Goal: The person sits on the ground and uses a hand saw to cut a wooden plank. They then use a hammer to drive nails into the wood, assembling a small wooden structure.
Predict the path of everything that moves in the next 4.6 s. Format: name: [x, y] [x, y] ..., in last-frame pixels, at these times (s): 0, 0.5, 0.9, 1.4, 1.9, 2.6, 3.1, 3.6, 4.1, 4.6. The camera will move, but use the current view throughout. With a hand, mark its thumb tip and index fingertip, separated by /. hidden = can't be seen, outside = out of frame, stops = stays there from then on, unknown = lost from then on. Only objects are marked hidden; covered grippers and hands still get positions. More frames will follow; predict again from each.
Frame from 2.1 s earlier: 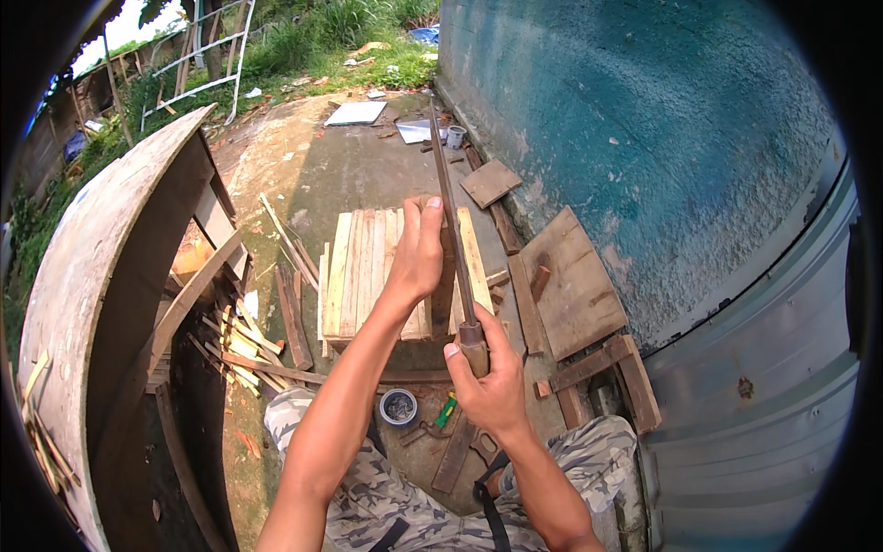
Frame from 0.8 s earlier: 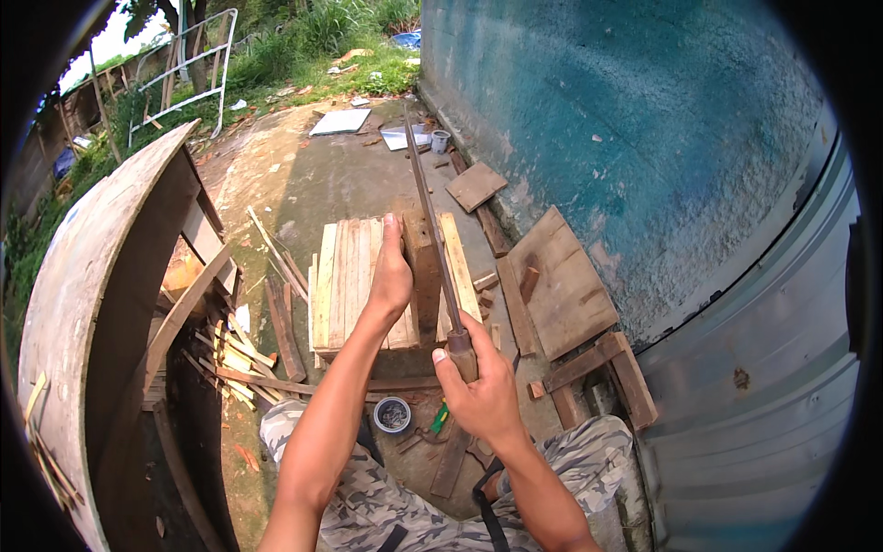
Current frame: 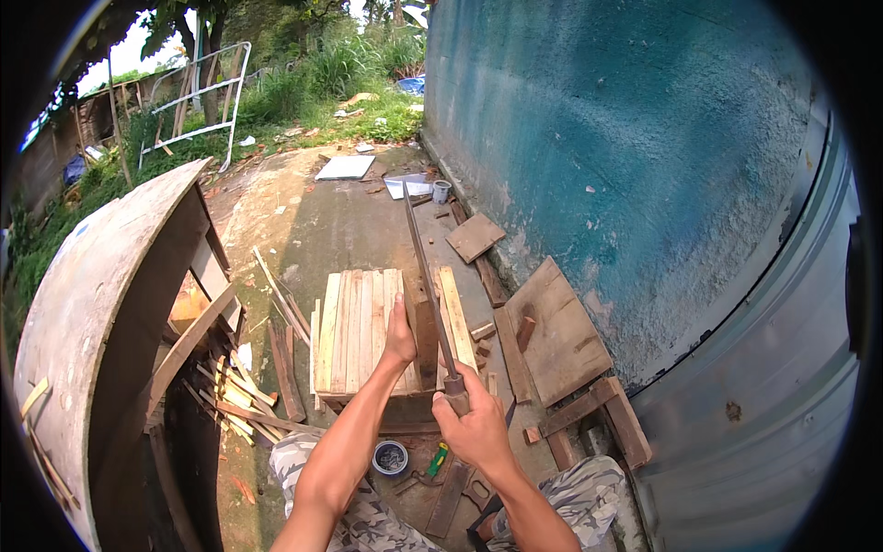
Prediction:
machete with wooden handle: [435, 306] [431, 302] [431, 301] [429, 309] [425, 313] [434, 294] [420, 326] [423, 323] [417, 338] [429, 338]
short wooden plank: [424, 324] [421, 319] [419, 319] [416, 318] [410, 318] [411, 304] [405, 322] [408, 321] [401, 334] [413, 331]
left hand: [395, 289]/[426, 297] [392, 282]/[423, 297] [392, 284]/[422, 301] [385, 293]/[415, 304] [378, 297]/[409, 305] [377, 291]/[411, 299] [378, 309]/[407, 315] [384, 307]/[407, 311] [385, 312]/[379, 296] [404, 311]/[396, 296]
right hand: [439, 395]/[449, 360] [436, 388]/[443, 356] [435, 392]/[441, 361] [433, 405]/[437, 378] [430, 403]/[434, 384] [437, 404]/[442, 393] [422, 414]/[426, 404] [430, 415]/[433, 407] [425, 428]/[439, 416] [429, 429]/[446, 416]

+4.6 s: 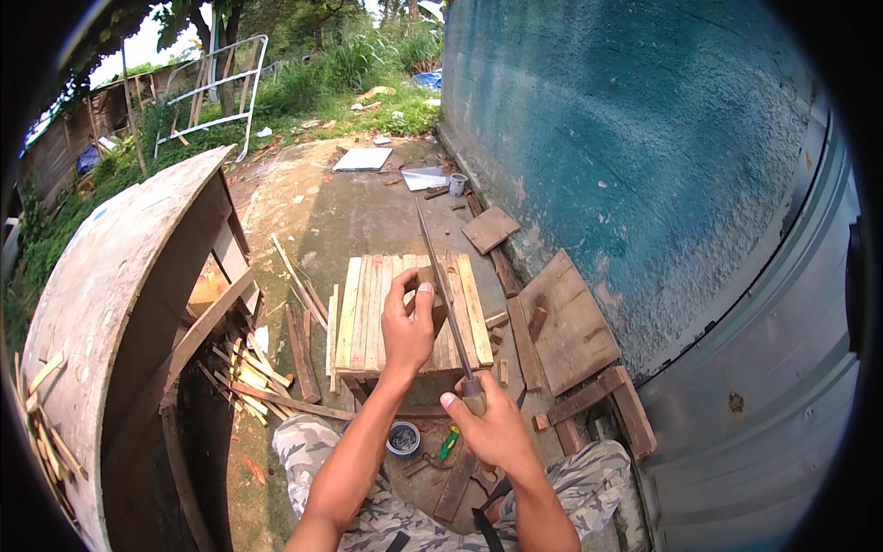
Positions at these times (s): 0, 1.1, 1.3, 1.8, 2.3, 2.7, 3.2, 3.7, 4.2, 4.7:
machete with wooden handle: [450, 312] [416, 310] [405, 311] [412, 322] [420, 289] [428, 282] [418, 296] [409, 324] [430, 331] [432, 335]
short wooden plank: [435, 306] [423, 296] [421, 303] [431, 299] [438, 281] [442, 272] [429, 280] [413, 298] [417, 305] [420, 307]
green-handled claw hammer: [446, 448] [446, 448] [446, 448] [446, 448] [444, 449] [454, 443] [461, 445] [523, 325] [454, 260] [478, 268]
left hand: [427, 286]/[419, 274] [406, 398]/[437, 398] [380, 395]/[416, 404] [383, 397]/[402, 417] [393, 360]/[413, 384] [403, 356]/[421, 378] [403, 379]/[416, 402] [400, 406]/[415, 427] [424, 415]/[433, 431] [425, 420]/[431, 436]
right hand: [447, 397]/[463, 387] [436, 307]/[455, 258] [407, 301]/[424, 247] [447, 314]/[464, 287] [442, 458]/[441, 446] [438, 461]/[434, 454] [459, 453]/[467, 447] [514, 343]/[518, 324] [478, 273]/[485, 245] [472, 268]/[481, 270]

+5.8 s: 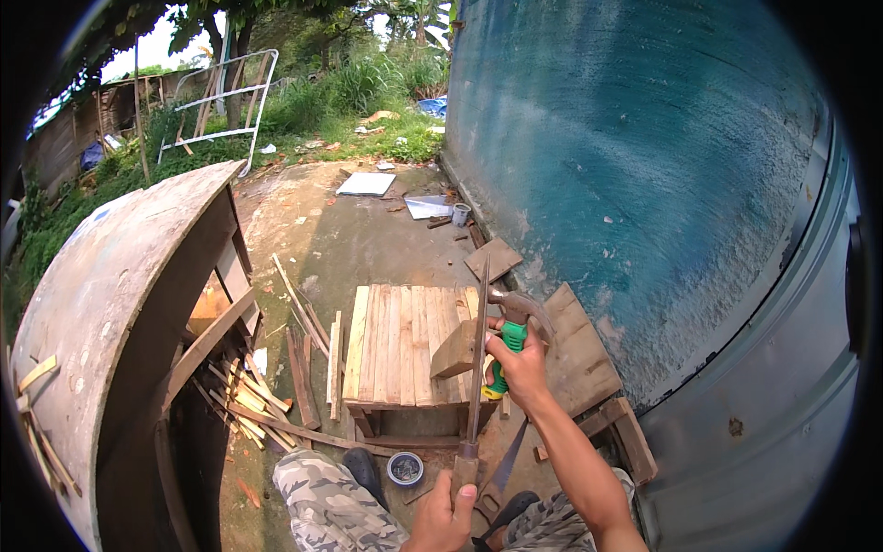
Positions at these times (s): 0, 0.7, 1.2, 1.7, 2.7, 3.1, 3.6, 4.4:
machete with wooden handle: [476, 397] [475, 394] [456, 399] [453, 403] [442, 382] [448, 381] [452, 390] [450, 382]
left hand: [467, 486]/[459, 483] [451, 488]/[444, 488] [427, 483]/[424, 488] [427, 485]/[433, 484] [413, 472]/[429, 469] [422, 469]/[431, 468] [430, 474]/[429, 475] [426, 461]/[428, 473]
right hand: [484, 335]/[491, 317] [493, 344]/[505, 331] [487, 341]/[497, 330] [487, 343]/[492, 330] [468, 349]/[477, 337] [474, 342]/[480, 330] [476, 346]/[489, 335] [476, 335]/[483, 325]

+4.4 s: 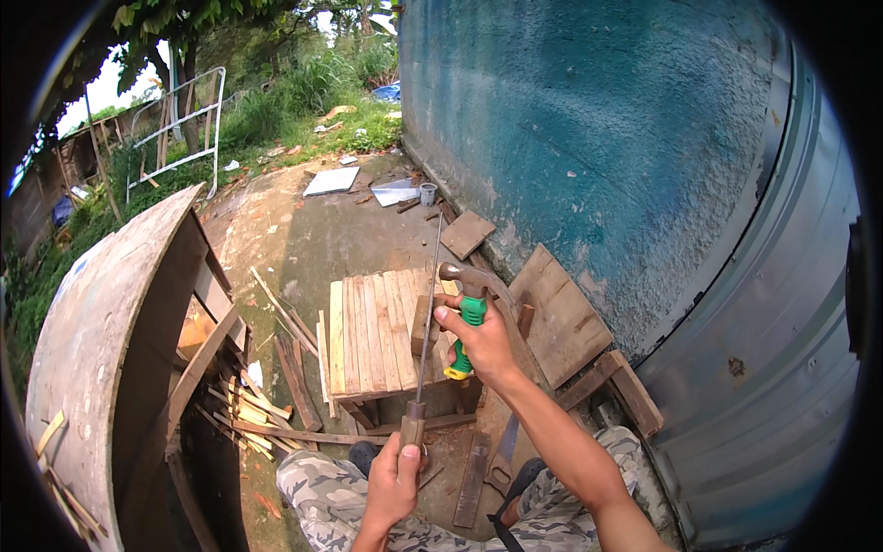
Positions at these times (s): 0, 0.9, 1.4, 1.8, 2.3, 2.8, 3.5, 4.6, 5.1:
machete with wooden handle: [422, 362] [422, 348] [400, 345] [402, 341] [416, 317] [407, 279] [398, 282] [411, 283] [410, 277]
short wooden plank: [426, 326] [424, 319] [408, 318] [410, 314] [424, 309] [421, 300] [420, 297] [426, 299] [428, 298]
green-handled claw hammer: [470, 312] [514, 261] [479, 264] [458, 263] [472, 217] [474, 189] [448, 210] [466, 221] [482, 192]
left hand: [410, 444]/[417, 456] [408, 430]/[411, 445] [391, 424]/[402, 446] [392, 415]/[403, 438] [396, 401]/[411, 425] [373, 353]/[392, 384] [368, 337]/[384, 371] [378, 322]/[387, 361] [379, 319]/[387, 359]
right hand: [439, 310]/[447, 299] [497, 270]/[496, 252] [461, 287]/[468, 258] [449, 279]/[456, 249] [461, 247]/[471, 221] [462, 215]/[473, 198] [441, 221]/[449, 203] [468, 202]/[491, 210] [475, 203]/[502, 211]

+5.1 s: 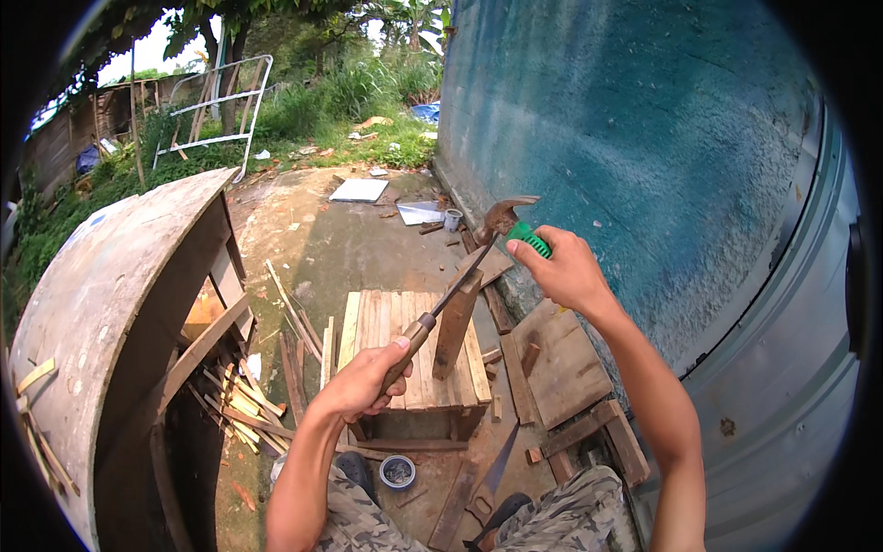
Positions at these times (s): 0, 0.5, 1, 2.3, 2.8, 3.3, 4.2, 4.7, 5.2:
machete with wooden handle: [441, 304] [444, 312] [445, 312] [454, 310] [461, 317] [466, 326] [462, 330] [465, 333] [457, 330]
short wooden plank: [455, 326] [456, 328] [457, 327] [468, 327] [471, 330] [475, 334] [477, 329] [482, 333] [471, 326]
green-handled claw hammer: [521, 233] [557, 213] [598, 174] [572, 192] [595, 193] [534, 280] [543, 269] [538, 310] [481, 490]
left hand: [405, 338]/[405, 377] [410, 340]/[403, 384] [411, 341]/[403, 383] [417, 334]/[410, 379] [425, 341]/[417, 386] [430, 349]/[422, 396] [429, 356]/[415, 402] [431, 362]/[416, 408] [430, 368]/[437, 411]
right hand: [514, 243]/[536, 254] [545, 225]/[556, 246] [575, 193]/[577, 214] [558, 209]/[564, 228] [564, 217]/[571, 236] [539, 251]/[561, 266] [535, 281]/[550, 289] [532, 304]/[541, 311] [462, 487]/[467, 491]

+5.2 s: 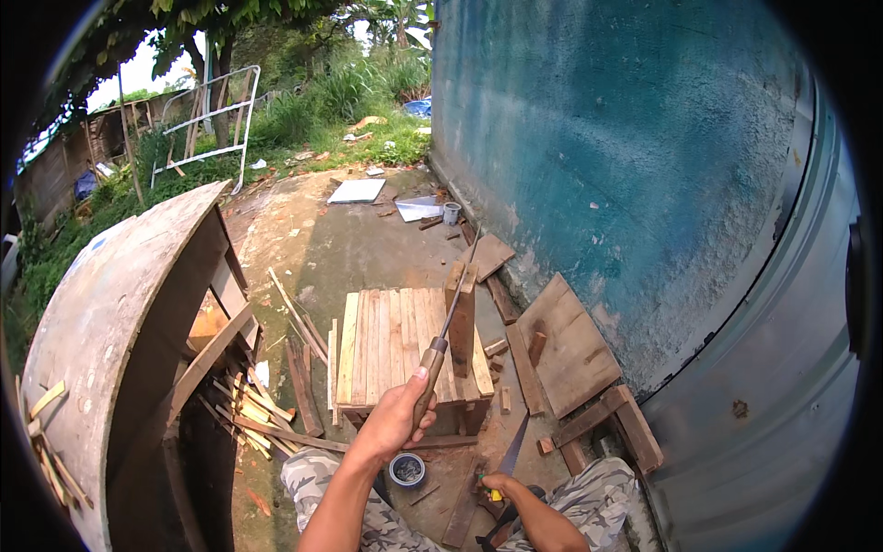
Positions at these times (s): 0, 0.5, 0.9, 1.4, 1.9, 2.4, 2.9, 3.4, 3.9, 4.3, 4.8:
machete with wooden handle: [447, 324] [442, 335] [493, 367] [504, 405] [449, 445] [461, 426] [526, 388] [538, 391] [530, 393] [523, 399] [505, 455]
short wooden plank: [461, 320] [450, 317] [478, 337] [477, 378] [447, 403] [448, 399] [470, 372] [470, 401] [463, 400] [459, 401] [436, 437]
green-handled claw hammer: [484, 486] [451, 480] stops
left hand: [420, 366]/[432, 408] [439, 390]/[462, 412] [498, 449]/[491, 458] [437, 354]/[468, 380] [444, 366]/[463, 382] [436, 358]/[452, 373] [414, 373]/[384, 343] [420, 439]/[398, 416] [421, 433]/[391, 420] [400, 411]/[387, 412] [383, 421]/[376, 425]
right hand: [474, 481]/[479, 486] [459, 457]/[464, 459] [495, 436]/[483, 425] [492, 460]/[497, 459] [457, 495]/[478, 500] [457, 491]/[466, 491] [505, 473]/[514, 478] [537, 457]/[549, 457] [526, 436]/[531, 439] [511, 452]/[514, 458] [489, 510]/[488, 519]

